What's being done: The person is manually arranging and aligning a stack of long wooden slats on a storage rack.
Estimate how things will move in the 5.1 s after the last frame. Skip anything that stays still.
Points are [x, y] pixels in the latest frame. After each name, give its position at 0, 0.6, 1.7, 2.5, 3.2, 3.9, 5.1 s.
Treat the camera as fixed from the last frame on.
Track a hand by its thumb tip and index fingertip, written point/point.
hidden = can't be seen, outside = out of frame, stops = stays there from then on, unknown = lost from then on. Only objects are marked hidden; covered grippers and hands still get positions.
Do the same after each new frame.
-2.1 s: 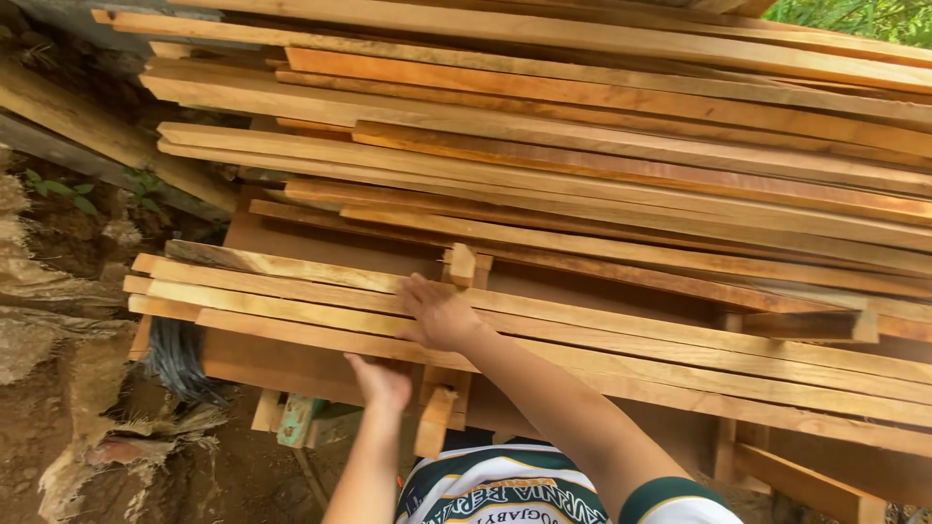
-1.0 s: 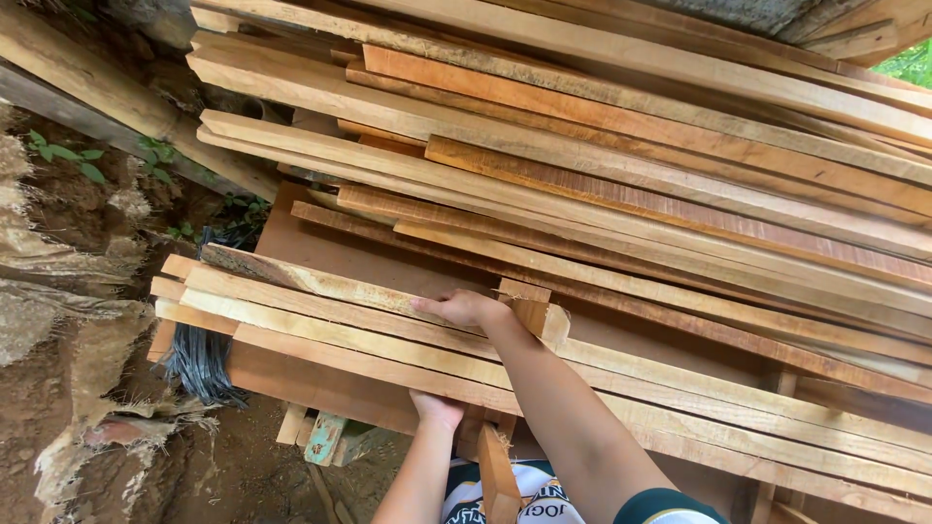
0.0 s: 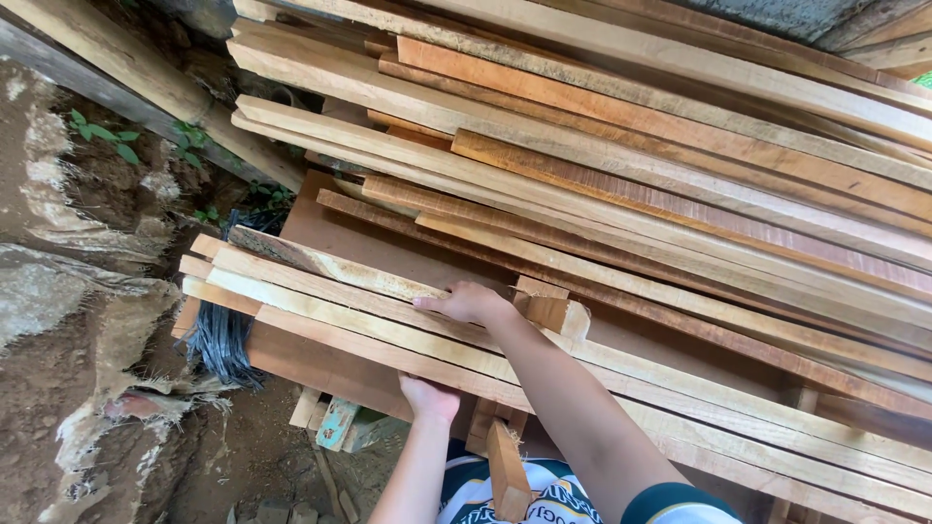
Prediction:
bundle of long pale wooden slats: [590, 393] [587, 390] [628, 403] [634, 403] [622, 398] [621, 396] [625, 405]
left hand: [341, 435]/[369, 418] [380, 389]/[402, 374] [457, 368]/[450, 359] [474, 390]/[468, 376] [472, 387]/[464, 372] [470, 378]/[469, 371] [474, 353]/[460, 360]
right hand: [418, 302]/[448, 303] [414, 306]/[431, 293] [502, 409]/[505, 357] [503, 410]/[508, 357] [502, 410]/[507, 357] [499, 404]/[499, 353] [496, 404]/[487, 332]

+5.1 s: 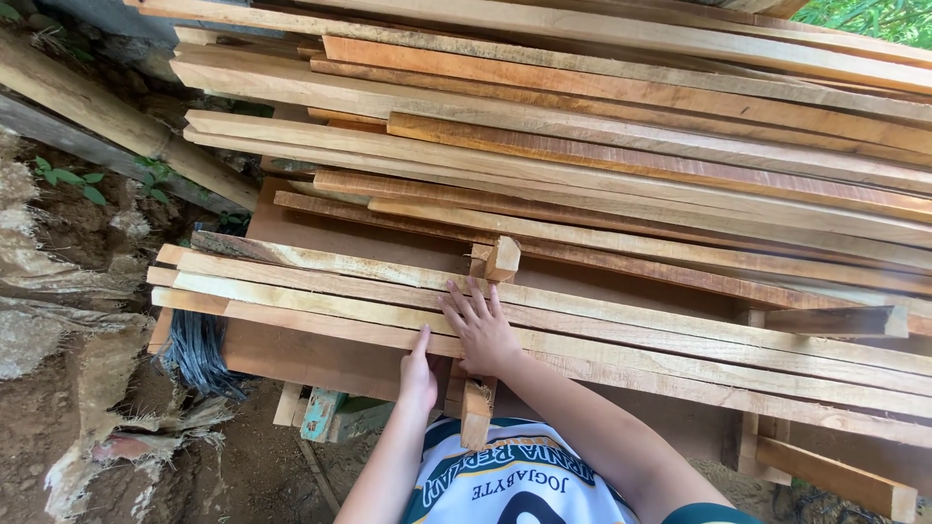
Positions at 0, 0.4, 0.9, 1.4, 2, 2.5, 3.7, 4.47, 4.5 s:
left hand: [429, 318]/[423, 332] [432, 324]/[427, 338] [434, 313]/[425, 339] [433, 319]/[424, 341] [381, 346]/[416, 339] [380, 339]/[414, 338] [399, 344]/[399, 340] [365, 344]/[389, 328] [368, 343]/[393, 324]

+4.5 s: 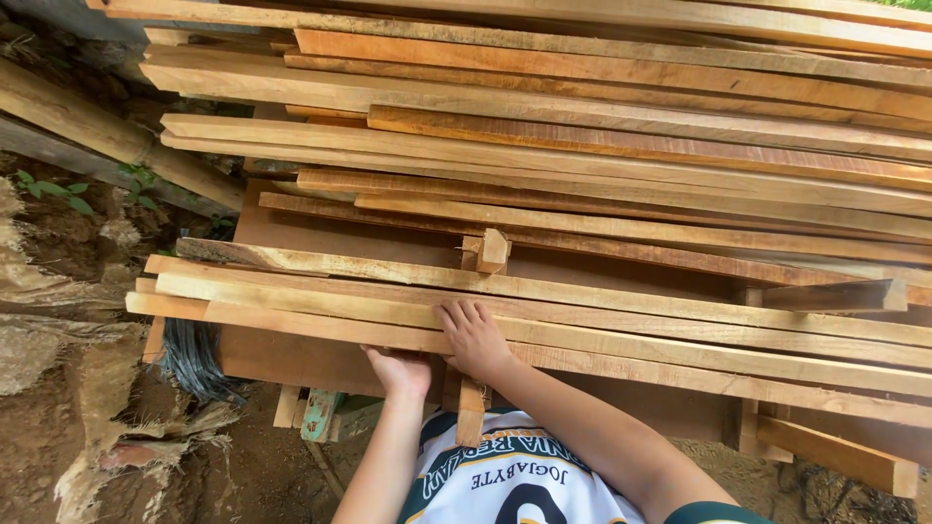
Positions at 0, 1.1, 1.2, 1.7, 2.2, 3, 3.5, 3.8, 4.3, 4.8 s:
bundle of long pale wooden slats: [571, 330] [575, 327] [574, 328] [563, 325] [579, 321] [626, 333] [618, 331] [626, 330] [615, 331] [618, 331]
left hand: [355, 342]/[382, 321] [365, 338]/[394, 325] [366, 334]/[397, 322] [365, 338]/[399, 329] [378, 341]/[398, 339] [547, 314]/[545, 321] [531, 313]/[522, 321] [594, 358]/[573, 371] [591, 371]/[609, 308] [585, 371]/[606, 305]
right hand: [450, 358]/[438, 305] [456, 340]/[458, 313] [455, 340]/[458, 315] [536, 336]/[533, 323] [590, 323]/[601, 313] [781, 349]/[705, 345] [749, 341]/[695, 340] [730, 343]/[688, 364] [646, 378]/[660, 316] [644, 383]/[656, 311]

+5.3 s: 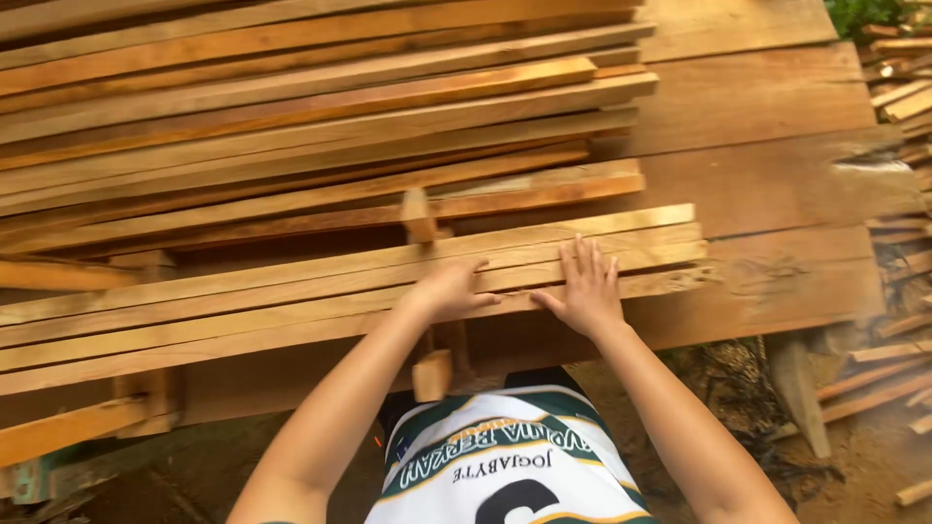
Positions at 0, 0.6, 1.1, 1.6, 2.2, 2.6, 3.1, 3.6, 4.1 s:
bundle of long pale wooden slats: [306, 303] [362, 302] [377, 290] [371, 291] [359, 306] [343, 309] [302, 324] [300, 337] [289, 337]
left hand: [497, 300]/[486, 262] [532, 310]/[526, 237] [542, 309]/[527, 236] [539, 306]/[528, 236] [541, 306]/[524, 235] [550, 300]/[517, 230] [386, 331]/[363, 282] [306, 381]/[294, 318] [297, 383]/[269, 326]
right hand: [536, 296]/[563, 248] [705, 194]/[683, 211] [713, 182]/[669, 203] [674, 181]/[654, 197] [692, 249]/[637, 255] [756, 239]/[748, 252] [428, 309]/[438, 260] [425, 332]/[441, 270] [362, 352]/[386, 310]

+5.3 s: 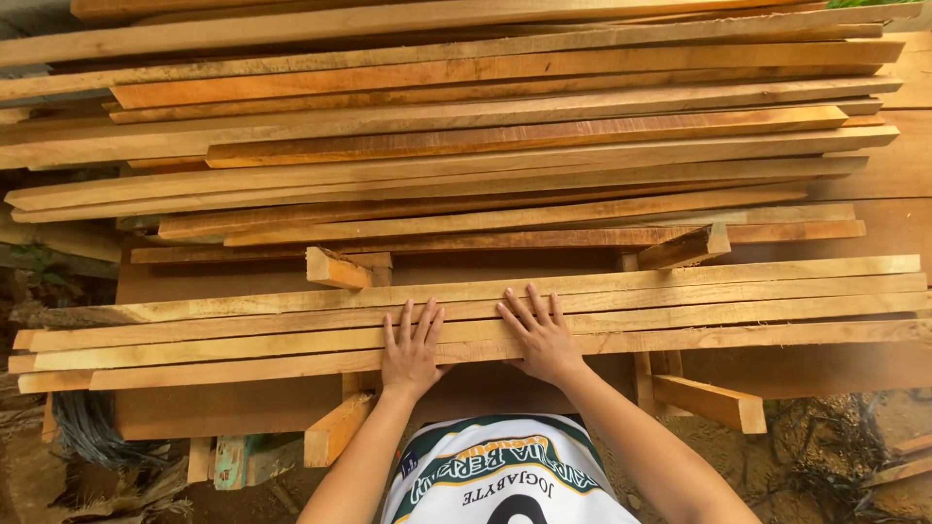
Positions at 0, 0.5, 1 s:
left hand: [447, 364]/[442, 309] [475, 366]/[455, 342] [465, 333]/[480, 334]
right hand: [512, 364]/[498, 306] [483, 335]/[497, 272] [480, 311]/[511, 295]

